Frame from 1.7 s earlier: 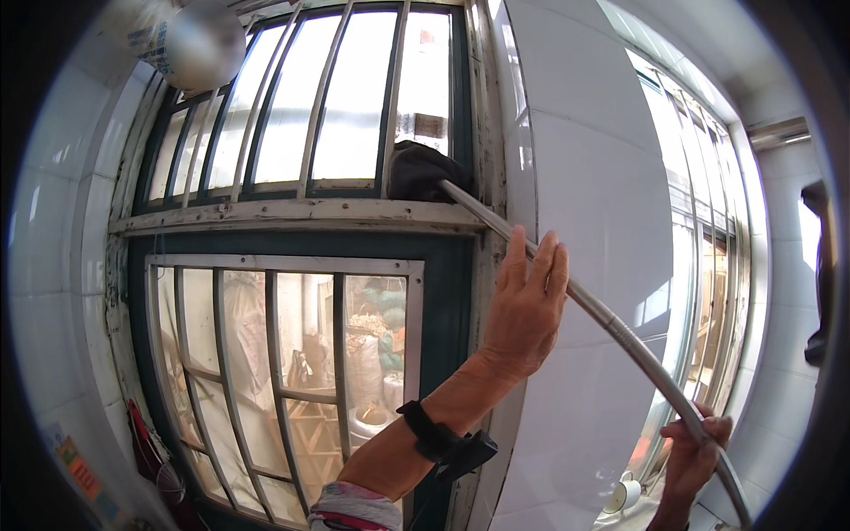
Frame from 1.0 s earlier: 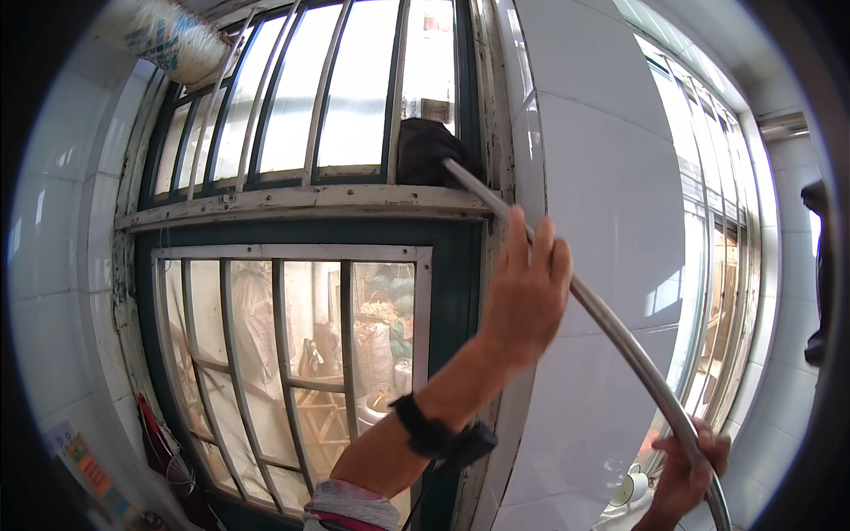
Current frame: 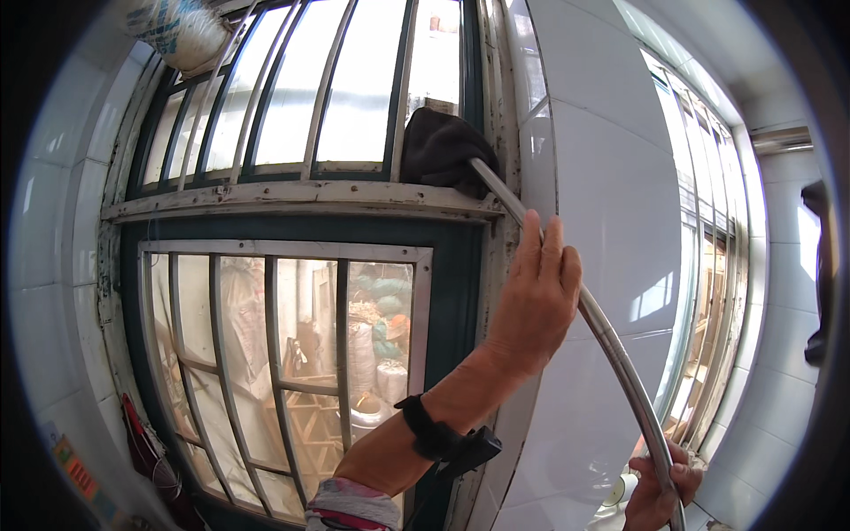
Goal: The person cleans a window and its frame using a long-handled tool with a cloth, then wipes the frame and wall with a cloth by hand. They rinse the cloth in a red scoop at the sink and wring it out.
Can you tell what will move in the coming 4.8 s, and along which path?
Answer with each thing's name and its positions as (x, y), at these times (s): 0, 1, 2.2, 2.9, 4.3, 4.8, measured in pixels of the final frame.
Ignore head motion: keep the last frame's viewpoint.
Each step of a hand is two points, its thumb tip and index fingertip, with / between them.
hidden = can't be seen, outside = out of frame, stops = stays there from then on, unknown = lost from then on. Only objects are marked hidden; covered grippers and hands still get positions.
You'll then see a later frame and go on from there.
long metal-handled squeegee with yellow tip: (614, 348) (609, 324) (658, 329) (593, 437) (636, 340) (646, 361)
dark brown cloth: (445, 150) (439, 145) (469, 180) (374, 300) (480, 123) (467, 193)
left hand: (561, 273)/(564, 250) (537, 228)/(534, 199) (521, 263)/(468, 240) (341, 290)/(354, 272) (476, 133)/(509, 150) (589, 345)/(611, 291)
right hand: (674, 493)/(678, 463) (673, 447)/(673, 418) (752, 452)/(749, 438) (727, 490)/(721, 486) (721, 490)/(723, 476) (714, 468)/(707, 439)

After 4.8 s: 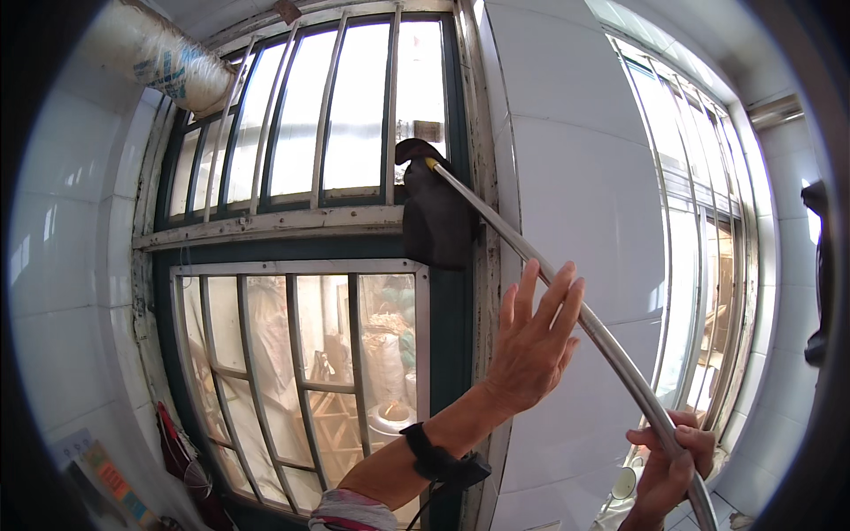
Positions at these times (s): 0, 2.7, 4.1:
long metal-handled squeegee with yellow tip: (611, 348) (673, 249) (582, 329)
dark brown cloth: (436, 212) (454, 201) (426, 169)
left hand: (564, 335)/(573, 285) (430, 184)/(443, 172) (532, 245)/(530, 243)

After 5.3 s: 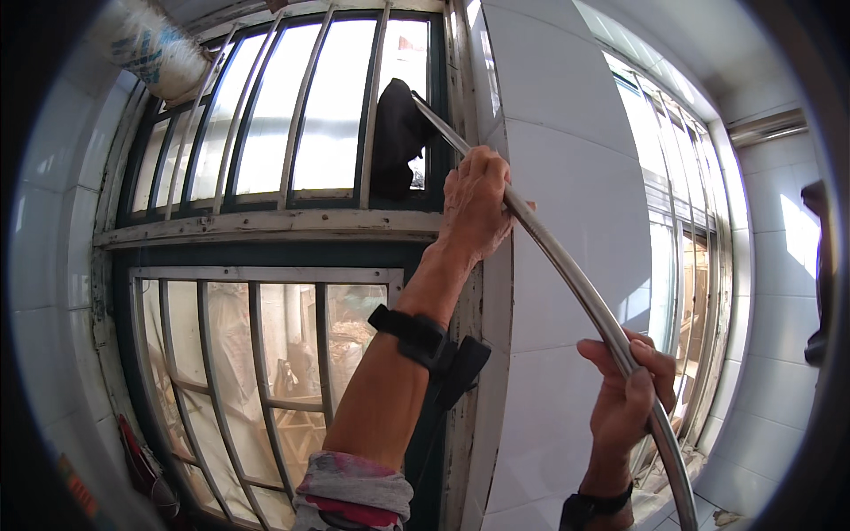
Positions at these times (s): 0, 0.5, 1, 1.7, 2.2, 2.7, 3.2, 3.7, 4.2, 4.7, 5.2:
long metal-handled squeegee with yellow tip: (578, 281) (632, 365) (631, 286) (663, 260) (315, 311) (286, 204) (290, 201) (292, 204) (295, 209) stops
dark brown cloth: (397, 135) (387, 179) (406, 169) (407, 186) (407, 186) (388, 187) (418, 175) (415, 183) (404, 150) (412, 189) (436, 162)
left hand: (527, 203)/(503, 186) (621, 320)/(567, 295) (585, 233)/(531, 211) (662, 385)/(613, 299) (346, 301)/(337, 292) (291, 221)/(281, 202) (296, 213)/(284, 218) (298, 220)/(285, 218) (301, 222)/(287, 212) stops
right hand: (641, 375)/(638, 346) (737, 470)/(726, 447) (739, 379)/(721, 355) (730, 476)/(728, 455) outside (403, 195)/(408, 172) (443, 145)/(449, 148) (434, 137)/(436, 135) (409, 115)/(408, 102) (396, 177)/(390, 142) (423, 120)/(429, 117)

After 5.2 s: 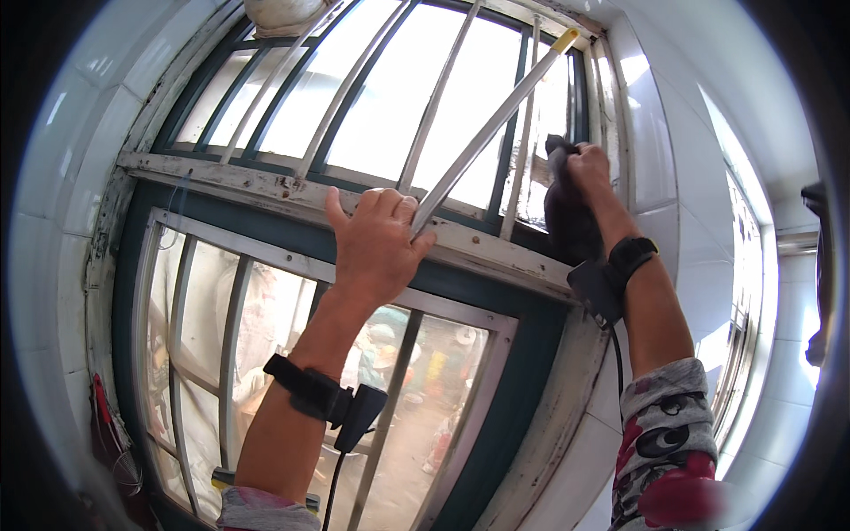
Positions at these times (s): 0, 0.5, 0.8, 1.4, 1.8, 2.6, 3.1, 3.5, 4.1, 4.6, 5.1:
dark brown cloth: (568, 210) (545, 228) (588, 181) (557, 232) (585, 178) (579, 193) (561, 229) (554, 234) (557, 216) (553, 221) (575, 202)
right hand: (560, 159)/(562, 158) (543, 218)/(533, 204) (582, 148)/(581, 141) (550, 236)/(544, 233) (573, 159)/(567, 154) (580, 161)/(576, 152) (562, 244)/(545, 226) (529, 226)/(515, 216) (551, 212)/(537, 212) (536, 241)/(532, 244) (554, 202)/(553, 210)

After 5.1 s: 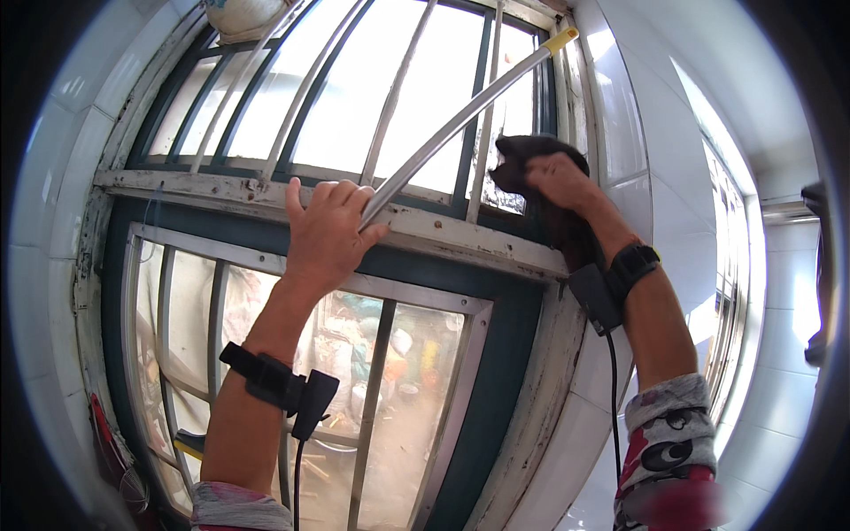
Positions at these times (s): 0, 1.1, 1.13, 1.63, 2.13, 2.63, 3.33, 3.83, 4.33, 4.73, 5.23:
long metal-handled squeegee with yellow tip: (376, 206) (372, 201) (372, 201) (372, 202) (379, 203) (347, 192) (349, 193) (348, 192) (342, 187) stops
dark brown cloth: (542, 179) (577, 186) (574, 202) (577, 215) (554, 227) (427, 184) (498, 186) (484, 232) (540, 261) (564, 159) (577, 325)
left hand: (381, 228)/(368, 196) (376, 226)/(362, 195) (375, 225)/(362, 195) (376, 224)/(362, 192) (379, 227)/(366, 194) (348, 221)/(335, 188) (351, 219)/(339, 189) (347, 217)/(336, 188) (339, 218)/(327, 192) stops
right hand: (522, 182)/(522, 190) (560, 166)/(568, 159) (558, 189)/(564, 179) (567, 191)/(559, 185) (529, 222)/(525, 219) (390, 185)/(397, 181) (470, 148)/(462, 140) (449, 203)/(441, 202) (512, 240)/(519, 233) (578, 155)/(571, 140) (579, 298)/(566, 295)

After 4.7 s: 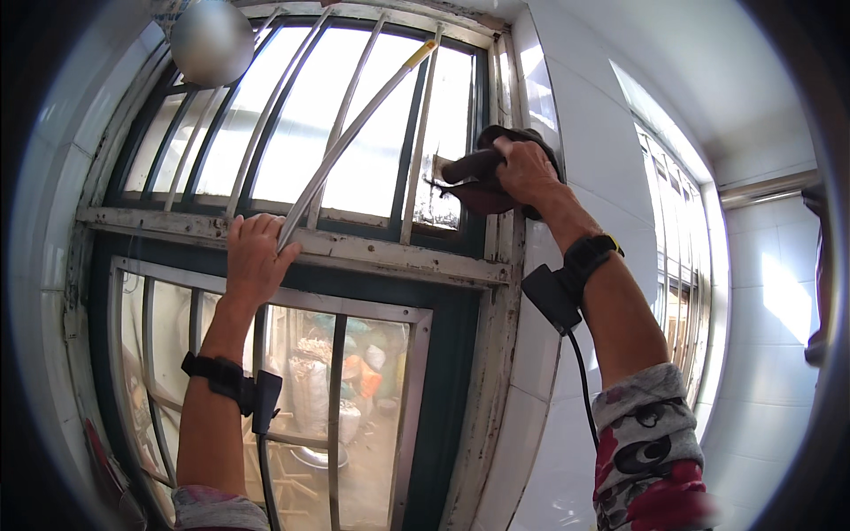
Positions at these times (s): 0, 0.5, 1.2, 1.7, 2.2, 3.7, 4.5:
long metal-handled squeegee with yellow tip: (292, 222) (294, 222) (292, 224) (291, 223) (289, 214) outside outside
dark brown cloth: (491, 175) (512, 325) (527, 369) (539, 290) (509, 504) outside outside
left hand: (293, 246)/(281, 223) (294, 245)/(282, 222) (291, 244)/(280, 220) (292, 241)/(282, 216) (291, 236)/(278, 219) outside outside
right hand: (503, 170)/(499, 156) (511, 300)/(501, 298) (518, 336)/(514, 334) (535, 256)/(534, 256) (489, 510)/(495, 508) outside outside

